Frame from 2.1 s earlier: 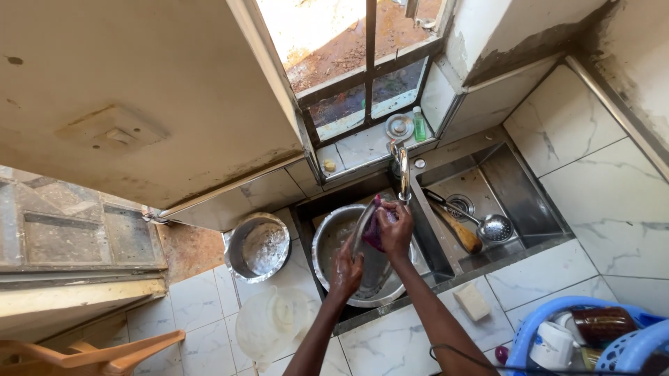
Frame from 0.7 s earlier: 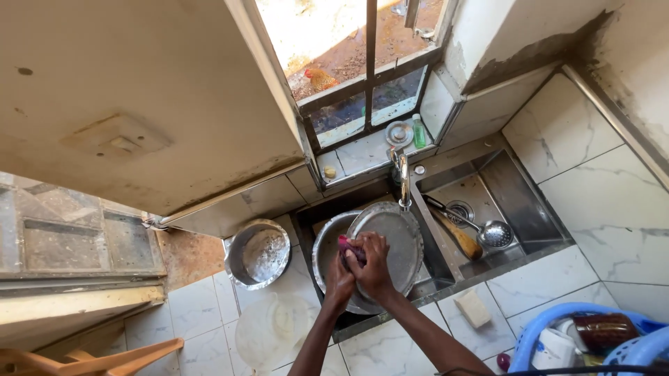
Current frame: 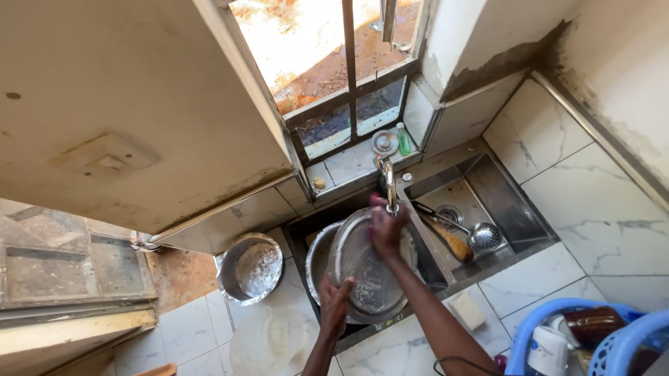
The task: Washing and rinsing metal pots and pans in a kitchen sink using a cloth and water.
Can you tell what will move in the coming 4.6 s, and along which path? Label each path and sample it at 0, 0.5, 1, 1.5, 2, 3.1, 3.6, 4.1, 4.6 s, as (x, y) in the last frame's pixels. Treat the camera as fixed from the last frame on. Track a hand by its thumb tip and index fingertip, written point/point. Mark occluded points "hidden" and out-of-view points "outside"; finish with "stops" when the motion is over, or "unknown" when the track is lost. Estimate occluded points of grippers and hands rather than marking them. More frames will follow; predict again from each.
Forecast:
round metal pot lid: (368, 266) (368, 253) (375, 263) (351, 245) (362, 250) (371, 253) (390, 258) (360, 253) (372, 265)
purple scrubbing cloth: (379, 212) (348, 241) (343, 245) (388, 231) (364, 259) (417, 261) (349, 236) (385, 243) (401, 252)
left hand: (350, 274)/(334, 259) (339, 257)/(338, 253) (345, 266)/(336, 249) (334, 264)/(324, 255) (324, 256)/(328, 249) (343, 262)/(346, 261) (366, 277)/(362, 259) (331, 259)/(337, 249) (348, 274)/(343, 261)
right hand: (376, 211)/(377, 206) (356, 238)/(352, 234) (348, 239)/(341, 238) (390, 227)/(390, 220) (362, 259)/(363, 231) (425, 241)/(431, 231) (362, 241)/(352, 233) (383, 244)/(381, 224) (407, 226)/(408, 223)

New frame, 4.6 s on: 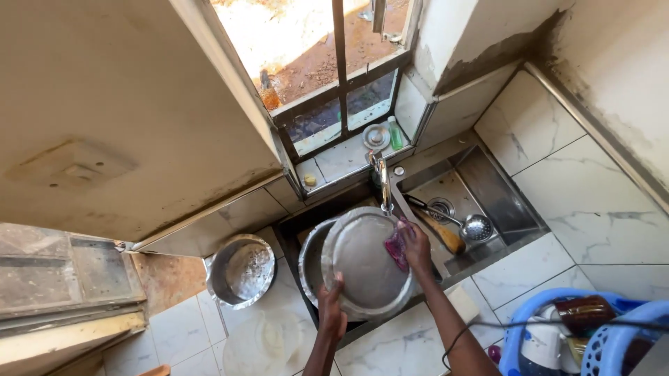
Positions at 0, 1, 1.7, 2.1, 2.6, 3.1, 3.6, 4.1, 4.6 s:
round metal pot lid: (368, 263) (330, 281) (353, 251) (366, 254) (354, 247) (346, 242) (344, 248) (310, 253) (363, 246)
purple scrubbing cloth: (396, 248) (362, 256) (337, 233) (340, 238) (332, 244) (378, 260) (386, 254) (346, 244) (324, 255)
left hand: (344, 274)/(338, 259) (316, 292)/(302, 280) (332, 265)/(320, 249) (342, 268)/(333, 253) (322, 253)/(325, 247) (325, 241)/(319, 239) (322, 261)/(324, 258) (290, 270)/(303, 268) (327, 255)/(321, 254)
right hand: (401, 221)/(402, 217) (365, 260)/(358, 258) (338, 246)/(332, 237) (344, 232)/(345, 224) (340, 246)/(334, 227) (371, 269)/(367, 253) (379, 244)/(381, 252) (352, 236)/(342, 234) (317, 241)/(312, 257)

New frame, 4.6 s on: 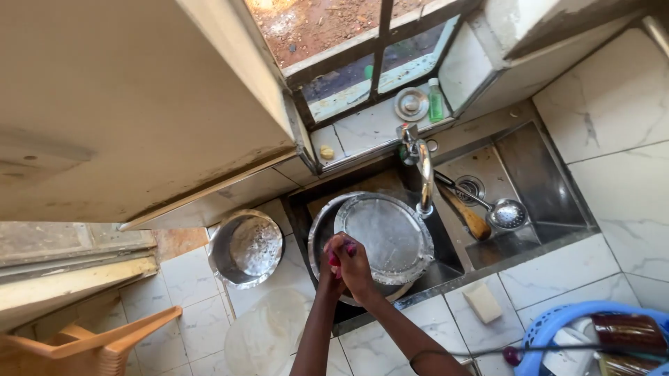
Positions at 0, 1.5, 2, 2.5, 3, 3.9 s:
round metal pot lid: (383, 238) (474, 213) (473, 188) stops
purple scrubbing cloth: (341, 254) (390, 264) (385, 253) (380, 239) (383, 242) (352, 272)
large metal pot with blackened outside: (364, 249) (364, 249) (362, 242) (373, 216) (364, 225) (361, 229)
left hand: (340, 240)/(334, 237) (455, 214)/(452, 208) (337, 274)/(323, 255) (371, 218)/(345, 200) (381, 219)/(354, 197) (343, 215)/(340, 199)
right hand: (335, 238)/(327, 253) (390, 283)/(388, 273) (348, 296)/(339, 281) (372, 244)/(363, 224) (367, 244)/(363, 226) (348, 268)/(338, 262)

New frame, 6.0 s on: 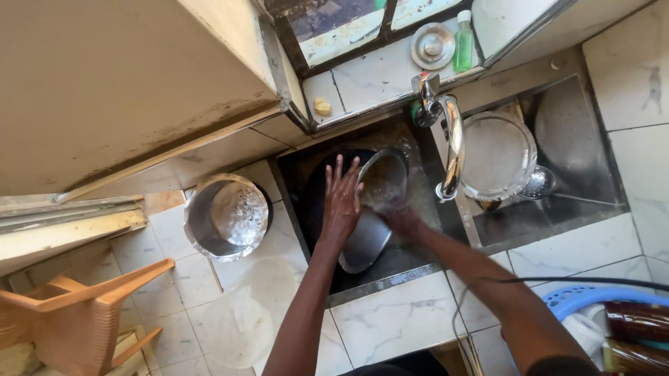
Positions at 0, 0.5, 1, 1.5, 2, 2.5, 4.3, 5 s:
purple scrubbing cloth: (388, 210) (375, 228) (359, 251) (369, 267) (380, 203) (352, 254) hidden hidden
large metal pot with blackened outside: (358, 210) (365, 206) (368, 205) (369, 211) (378, 216) (369, 212) (371, 212) (384, 197)
left hand: (362, 184)/(361, 166) (366, 176)/(364, 159) (363, 164)/(361, 153) (372, 170)/(367, 146) (375, 207)/(359, 180) (348, 192)/(344, 172) (383, 179)/(383, 162) (367, 167)/(368, 151)
right hand: (372, 223)/(378, 220) (353, 239)/(339, 248) (354, 249)/(340, 243) (362, 274)/(366, 274) (361, 206)/(366, 213) (353, 248)/(350, 246) (384, 224)/(375, 215) (361, 195)/(362, 184)

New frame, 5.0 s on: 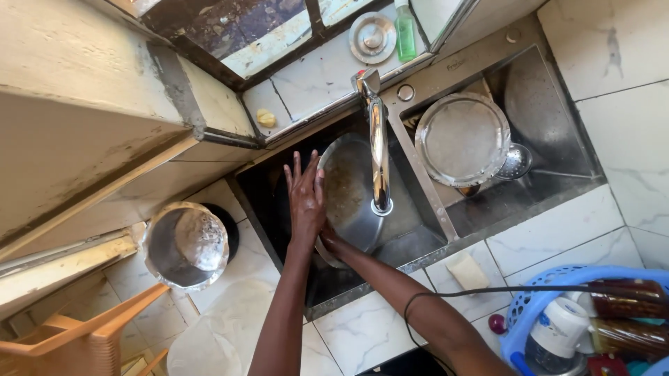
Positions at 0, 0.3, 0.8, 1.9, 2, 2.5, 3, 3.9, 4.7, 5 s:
large metal pot with blackened outside: (343, 200) (351, 192) (342, 187) (314, 187) (303, 189) (267, 217) (250, 237) (300, 301) outside outside
left hand: (320, 170)/(320, 153) (313, 174)/(313, 157) (304, 178)/(303, 160) (293, 185)/(289, 164) (289, 184)/(286, 163) (311, 179)/(308, 162) (324, 181)/(322, 165) (350, 234)/(362, 198) (353, 287)/(381, 275) (356, 268)/(384, 258)
right hand: (336, 193)/(336, 181) (313, 198)/(310, 186) (310, 180)/(312, 175) (291, 191)/(286, 179) (305, 194)/(296, 176) (333, 232)/(325, 229) (343, 177)/(336, 168) (370, 222)/(372, 212) (382, 212)/(381, 229) (401, 235)/(407, 229)

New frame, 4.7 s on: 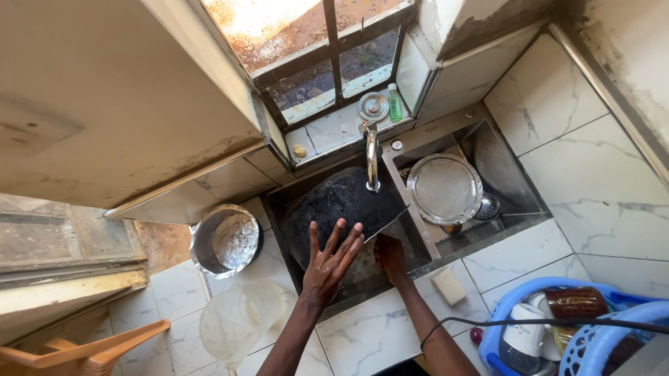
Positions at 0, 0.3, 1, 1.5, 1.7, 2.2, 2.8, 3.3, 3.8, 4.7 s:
purple scrubbing cloth: hidden hidden hidden hidden (390, 266) (362, 242) (370, 243) (370, 244) (357, 257) (343, 241)
cream bar of soap: (448, 286) (448, 286) (448, 286) (448, 286) (448, 286) (448, 286) (449, 282) (435, 289) (369, 241) (343, 258)
left hand: (346, 248)/(365, 233) (350, 243)/(369, 229) (350, 264)/(357, 254) (327, 249)/(337, 212) (325, 234)/(326, 200) (313, 243)/(295, 217) (365, 239)/(362, 235) (368, 243)/(366, 232) (345, 246)/(360, 244) (341, 249)/(345, 248)
right hand: (375, 233)/(373, 249) (389, 250)/(394, 247) (375, 248)/(371, 237) (385, 249)/(383, 242) (392, 275)/(391, 266) (366, 231)/(362, 236) (439, 291)/(447, 262) (432, 294)/(431, 272) (360, 234)/(369, 227) (331, 255)/(340, 236)

